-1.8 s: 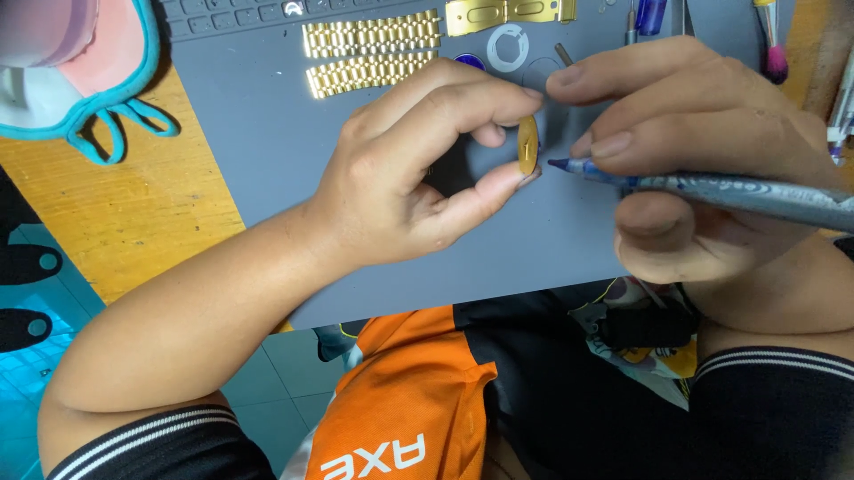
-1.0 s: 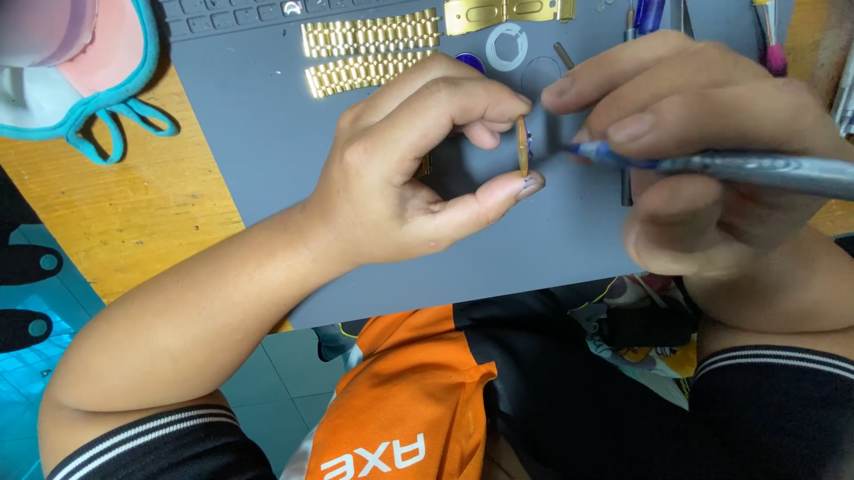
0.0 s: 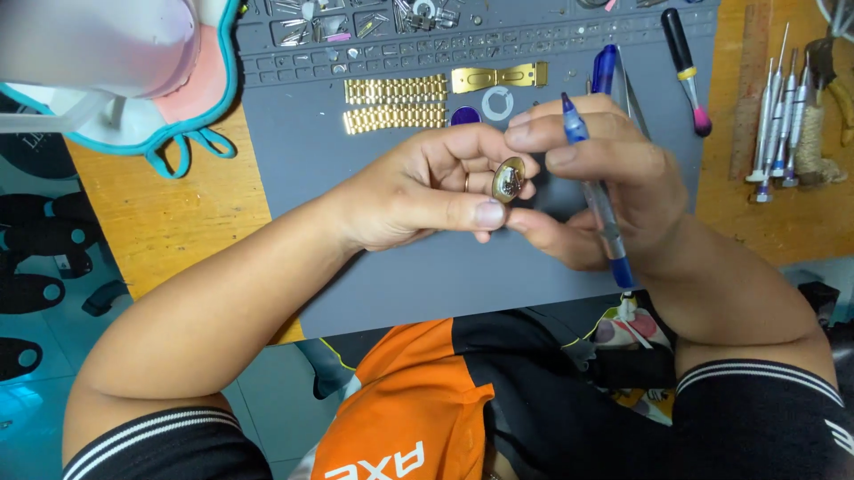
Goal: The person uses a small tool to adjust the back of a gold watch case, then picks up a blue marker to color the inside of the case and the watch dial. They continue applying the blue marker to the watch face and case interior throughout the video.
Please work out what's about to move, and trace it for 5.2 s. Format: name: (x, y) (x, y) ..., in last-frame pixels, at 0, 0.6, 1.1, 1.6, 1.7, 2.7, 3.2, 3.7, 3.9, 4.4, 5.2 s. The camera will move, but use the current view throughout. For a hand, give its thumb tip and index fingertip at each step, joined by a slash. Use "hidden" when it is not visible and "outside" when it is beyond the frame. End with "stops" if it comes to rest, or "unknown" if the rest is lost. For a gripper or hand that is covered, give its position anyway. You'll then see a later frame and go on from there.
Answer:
blue and silver marker: (596, 192) (584, 210) (695, 222) (657, 230) (650, 231) (634, 237) (633, 240) (636, 244) (637, 240) (637, 247) (586, 191)
left hand: (497, 215)/(527, 176) (486, 204)/(533, 194) (478, 201)/(537, 171) (484, 210)/(534, 172) (484, 209)/(535, 173) (487, 207)/(532, 177) (487, 212)/(528, 183) (486, 210)/(525, 184) (486, 208)/(526, 184) (488, 210)/(528, 185) (483, 171)/(526, 182)
right hand: (513, 214)/(562, 162) (501, 208)/(537, 186) (637, 220)/(599, 165) (575, 224)/(577, 184) (570, 225)/(573, 189) (552, 232)/(555, 193) (552, 237)/(555, 196) (554, 241)/(555, 201) (553, 240)/(556, 198) (548, 249)/(552, 204) (495, 223)/(541, 171)

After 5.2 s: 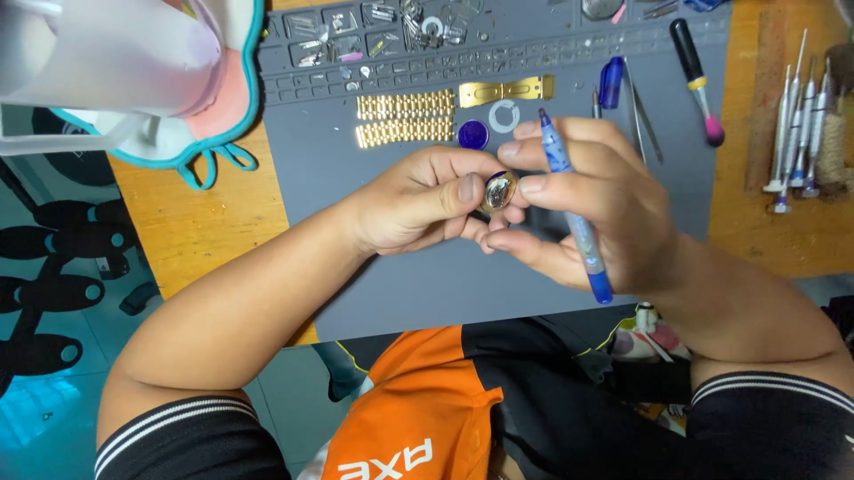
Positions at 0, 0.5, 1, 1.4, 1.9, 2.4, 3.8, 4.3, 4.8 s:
gold watch dial with movement: (498, 192) (509, 197) (512, 206) (513, 192) (507, 189) stops
blue and silver marker: (574, 207) (579, 212) (586, 218) (700, 262) (655, 238) (638, 244) (632, 253) stops
left hand: (477, 187)/(522, 196) (478, 194)/(538, 188) (486, 217)/(537, 200) (490, 208)/(542, 180) (483, 203)/(532, 176) (481, 206)/(530, 179) (483, 204)/(529, 183) (485, 204)/(526, 189) (482, 203)/(521, 188)
right hand: (489, 235)/(529, 188) (490, 223)/(541, 186) (496, 241)/(551, 196) (615, 241)/(603, 192) (578, 221)/(585, 185) (565, 226)/(571, 198) (561, 233)/(566, 208) stops

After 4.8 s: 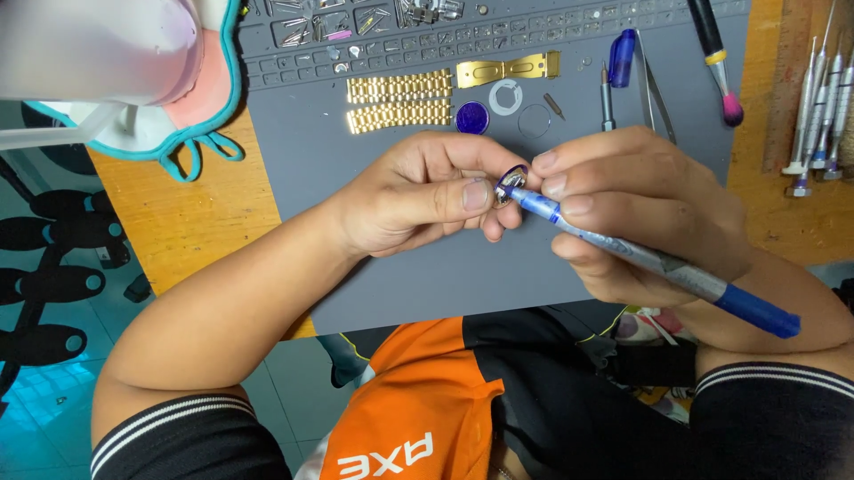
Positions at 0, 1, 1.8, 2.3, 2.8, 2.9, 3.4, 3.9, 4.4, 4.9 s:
blue and silver marker: (651, 260) (651, 264) (673, 218) (593, 188) (598, 185) (610, 177) (699, 233) (677, 244) (673, 242) (652, 246)
left hand: (483, 198)/(526, 180) (485, 196)/(527, 184) (481, 179)/(535, 182) (482, 182)/(519, 199) (490, 212)/(543, 187) (491, 204)/(547, 175) (486, 203)/(535, 162) (486, 205)/(529, 174) stops
right hand: (571, 240)/(574, 206) (565, 248)/(566, 214) (613, 195)/(617, 187) (503, 210)/(555, 183) (509, 224)/(564, 178) (526, 221)/(583, 162) (633, 235)/(615, 176) (602, 236)/(594, 185) (594, 235)/(591, 181) (582, 233)/(574, 189)

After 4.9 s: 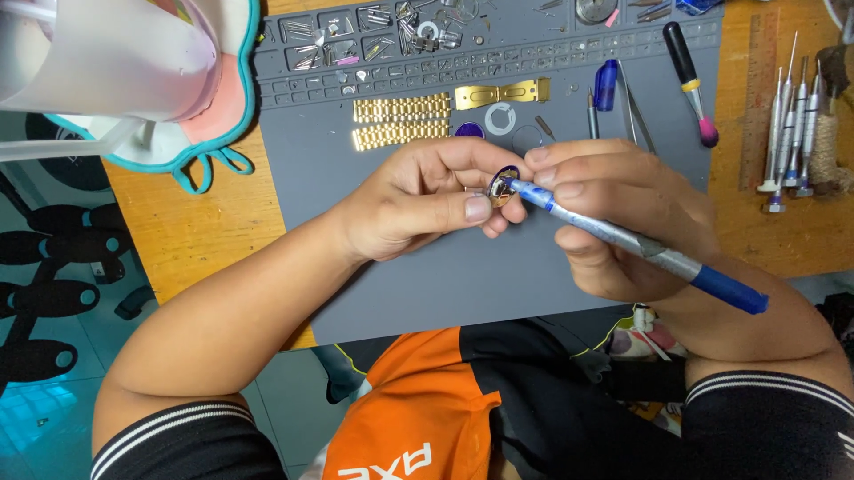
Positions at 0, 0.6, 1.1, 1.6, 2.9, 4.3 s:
right hand: (574, 233)/(567, 194) (564, 238)/(559, 204) (569, 242)/(563, 206) (569, 248)/(562, 209) (568, 254)/(563, 211) (566, 264)/(559, 218)

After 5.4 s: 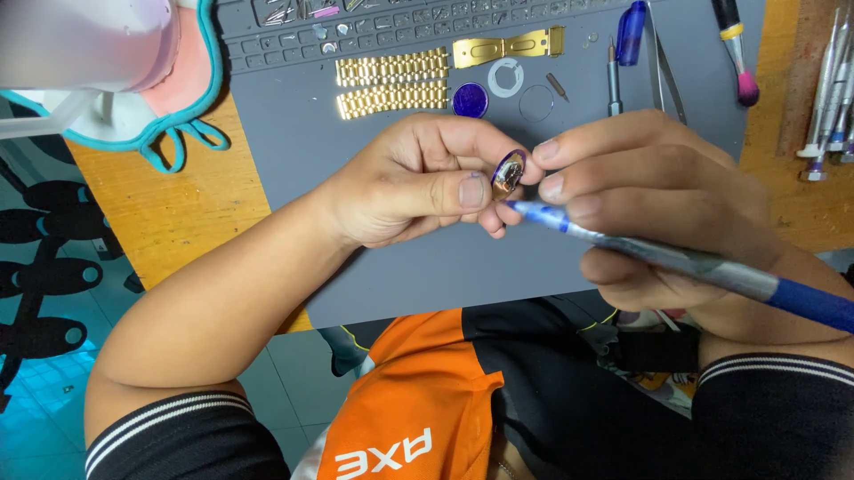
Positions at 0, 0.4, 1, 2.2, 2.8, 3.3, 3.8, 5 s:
gold watch dial with movement: (507, 175) (509, 184) (521, 207) (516, 196) stops
blue and silver marker: (687, 267) (608, 189) (606, 203) (625, 197) (708, 252) (709, 255) (703, 255) (690, 263)
left hand: (483, 193)/(527, 174) (483, 194)/(534, 191) (493, 226)/(545, 195) (496, 226)/(548, 189) (491, 225)/(545, 177) (493, 227)/(546, 178) (492, 225)/(544, 176) (497, 224)/(546, 187)
right hand: (597, 263)/(582, 207) (514, 231)/(571, 183) (504, 233)/(570, 198) (542, 237)/(588, 186) (618, 238)/(618, 191) (619, 234)/(615, 196) (614, 238)/(609, 197) (593, 241)/(588, 200)

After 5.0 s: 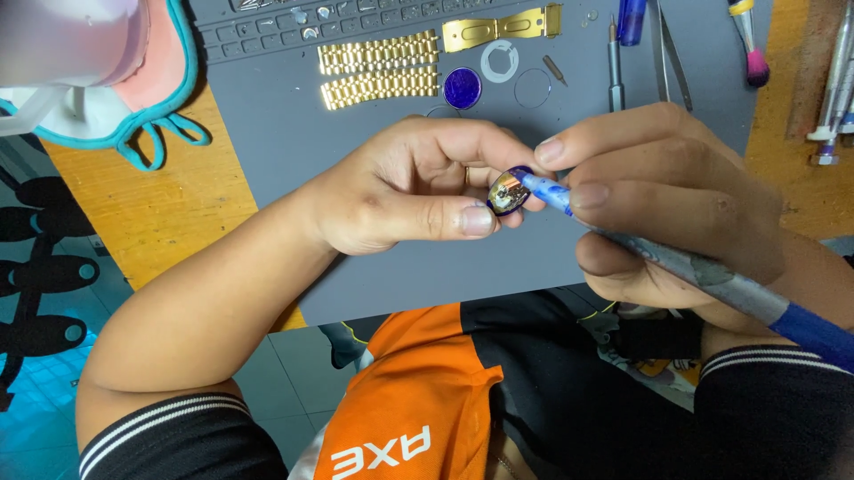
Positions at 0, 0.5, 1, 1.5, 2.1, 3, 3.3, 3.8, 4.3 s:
blue and silver marker: (694, 268) (685, 275) (677, 287) (677, 292) (676, 292) (687, 266) (690, 266) (688, 271) (699, 257)
right hand: (589, 243)/(583, 199) (583, 253)/(572, 207) (574, 269)/(567, 219) (574, 277)/(564, 227) (576, 280)/(565, 230) (594, 238)/(584, 201) (595, 236)/(585, 203) (588, 253)/(578, 201) (615, 207)/(599, 196)

